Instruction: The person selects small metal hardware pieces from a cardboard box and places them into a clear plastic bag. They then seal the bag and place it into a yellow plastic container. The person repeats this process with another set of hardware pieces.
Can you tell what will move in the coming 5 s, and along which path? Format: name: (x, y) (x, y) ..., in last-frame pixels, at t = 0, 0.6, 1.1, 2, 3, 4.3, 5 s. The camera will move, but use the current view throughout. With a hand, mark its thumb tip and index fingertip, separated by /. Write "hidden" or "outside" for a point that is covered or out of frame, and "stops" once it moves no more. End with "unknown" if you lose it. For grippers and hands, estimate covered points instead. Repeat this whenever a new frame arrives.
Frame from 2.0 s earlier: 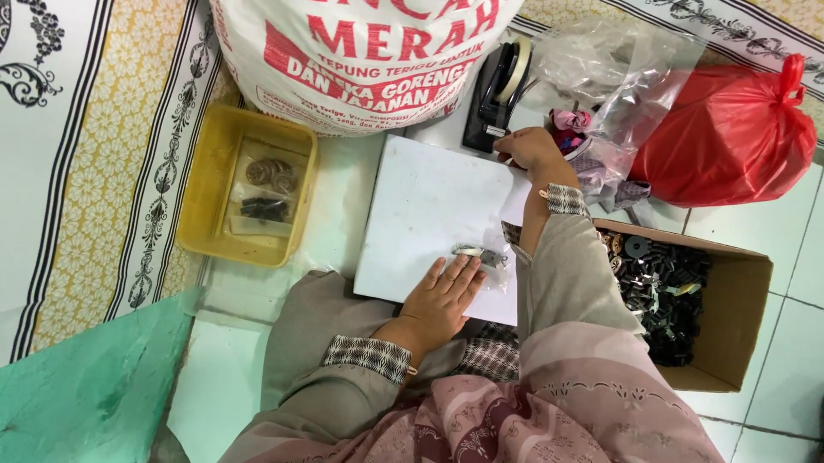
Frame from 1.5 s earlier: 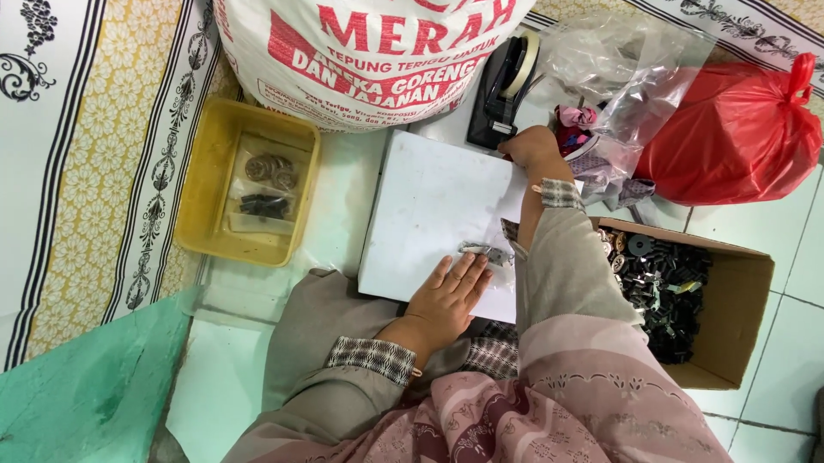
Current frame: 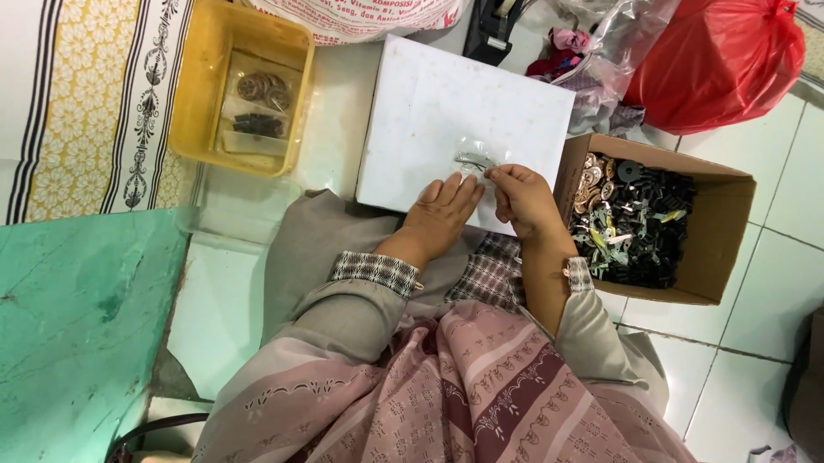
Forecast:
small clear plastic bag of metal pieces: (476, 161) (477, 159) (478, 158) (476, 158) (479, 160) (485, 166) (487, 189)
left hand: (463, 221)/(480, 189) (456, 215)/(480, 188) (467, 229)/(484, 182) (478, 230)/(482, 178) (476, 229)/(483, 179) (478, 205)/(482, 175) (470, 172)/(466, 175)
right hand: (493, 172)/(488, 174) (489, 175)/(490, 180) (491, 171)/(490, 172) (495, 167)/(494, 168) (518, 173)/(509, 164) (484, 206)/(496, 177) (521, 176)/(515, 172)

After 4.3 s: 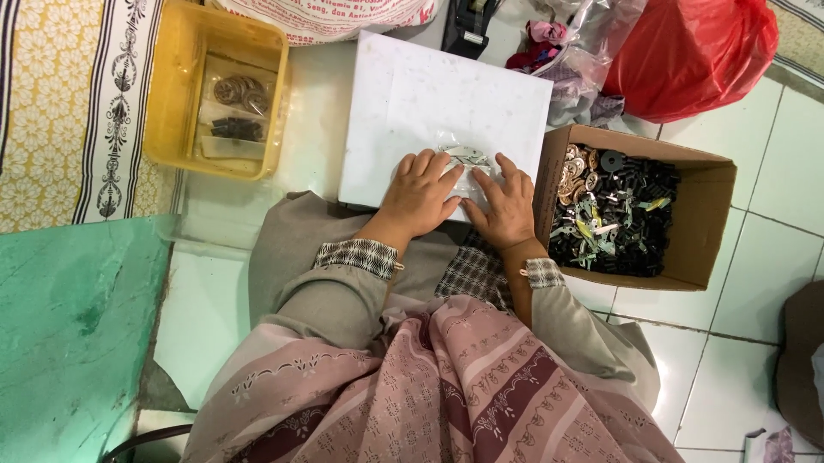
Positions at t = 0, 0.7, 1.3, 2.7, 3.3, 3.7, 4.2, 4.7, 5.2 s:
small clear plastic bag of metal pieces: (463, 159) (466, 183) (378, 209) (206, 78) (213, 91) stops
left hand: (458, 198)/(460, 169) (447, 166)/(444, 169) (361, 219)/(351, 197) (194, 84)/(196, 88) (220, 135)/(212, 122) (361, 258)/(344, 215) (465, 322)/(463, 275) (532, 284)/(538, 247) (538, 270)/(532, 257)
right hand: (464, 199)/(474, 170) (499, 168)/(493, 164) (392, 216)/(402, 196) (213, 94)/(220, 63) (225, 137)/(208, 129) (344, 252)/(341, 243) (469, 291)/(468, 280) (539, 281)/(542, 258) (553, 272)/(543, 267)

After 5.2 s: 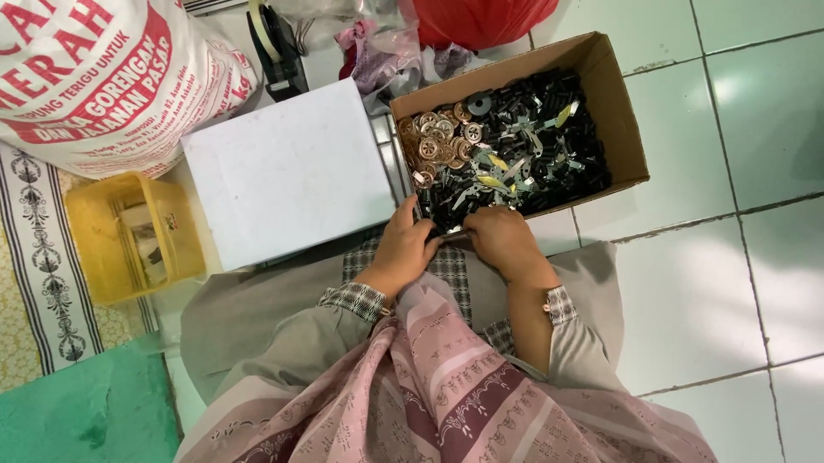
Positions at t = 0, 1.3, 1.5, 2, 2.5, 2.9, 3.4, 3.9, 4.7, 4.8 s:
left hand: (439, 237)/(430, 227) (421, 210)/(425, 203) (434, 216)/(430, 207) (436, 256)/(440, 228) (434, 253)/(442, 227) (440, 248)/(444, 225) (439, 250)/(443, 229) (437, 243)/(443, 227) (455, 198)/(447, 202) (454, 200)/(446, 203)
right hand: (474, 229)/(464, 229) (523, 188)/(514, 183) (526, 178)/(517, 174) (478, 192)/(484, 179) (501, 166)/(487, 157) (531, 168)/(531, 155) (514, 183)/(509, 182) (486, 200)/(484, 206) (495, 175)/(520, 145) (488, 182)/(505, 151)

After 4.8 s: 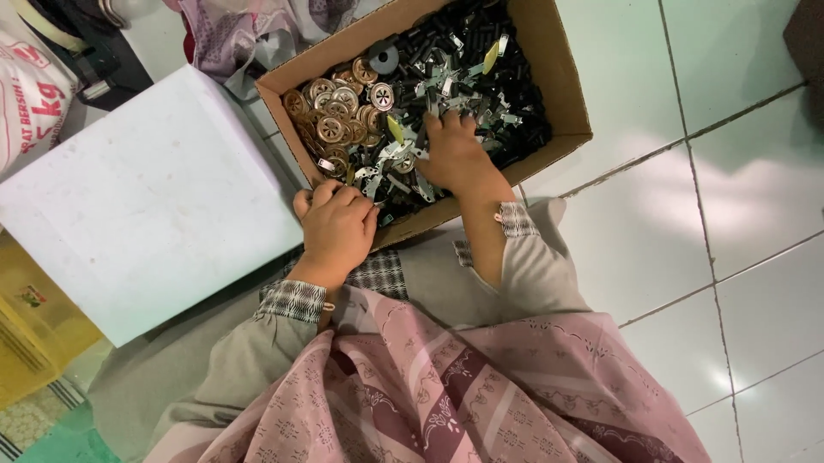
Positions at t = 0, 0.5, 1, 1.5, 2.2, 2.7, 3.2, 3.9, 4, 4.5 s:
dark grey disc with center hole: (382, 58) (382, 58) (382, 58) (381, 53) (482, 60) stops
left hand: (377, 205)/(369, 209) (373, 208)/(365, 217) (370, 203)/(363, 211) (368, 207)/(365, 218) (371, 210)/(370, 220) (374, 210)/(371, 220) (382, 208)/(370, 216) (386, 208)/(370, 216) (381, 206)/(368, 214) (355, 133)/(357, 134)
right hand: (417, 161)/(431, 116) (460, 78)/(476, 42) (445, 142)/(436, 120) (384, 100)/(370, 64) (394, 97)/(387, 68) (401, 112)/(398, 94) (444, 99)/(442, 86) (388, 126)/(388, 100) (379, 135)/(380, 105) (385, 163)/(370, 157)

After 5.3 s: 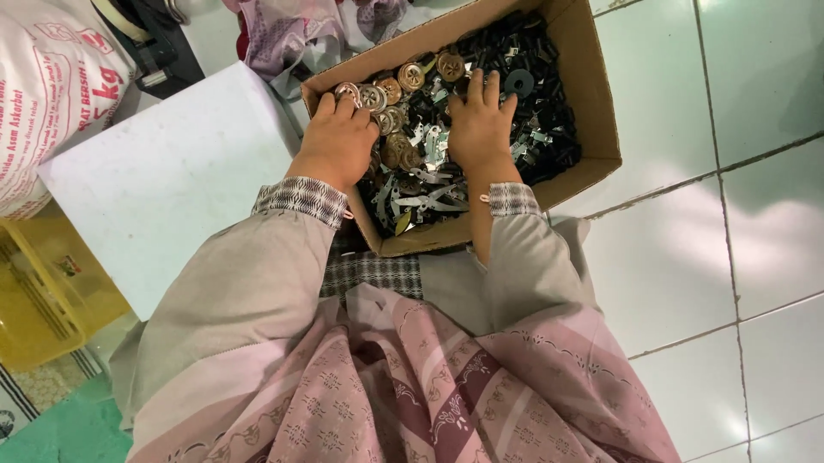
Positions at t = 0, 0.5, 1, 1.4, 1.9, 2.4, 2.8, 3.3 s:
left hand: (362, 141)/(370, 134) (391, 149)/(399, 105) (357, 139)/(363, 133) (351, 137)/(359, 131) (352, 135)/(357, 131) (349, 137)/(358, 130) (394, 154)/(395, 138) (414, 265)/(411, 235)
right hand: (464, 121)/(456, 103) (460, 123)/(441, 102) (453, 126)/(433, 107) (430, 134)/(403, 124) (381, 154)/(380, 133) (431, 120)/(430, 90) (539, 189)/(514, 184) (497, 167)/(487, 148)

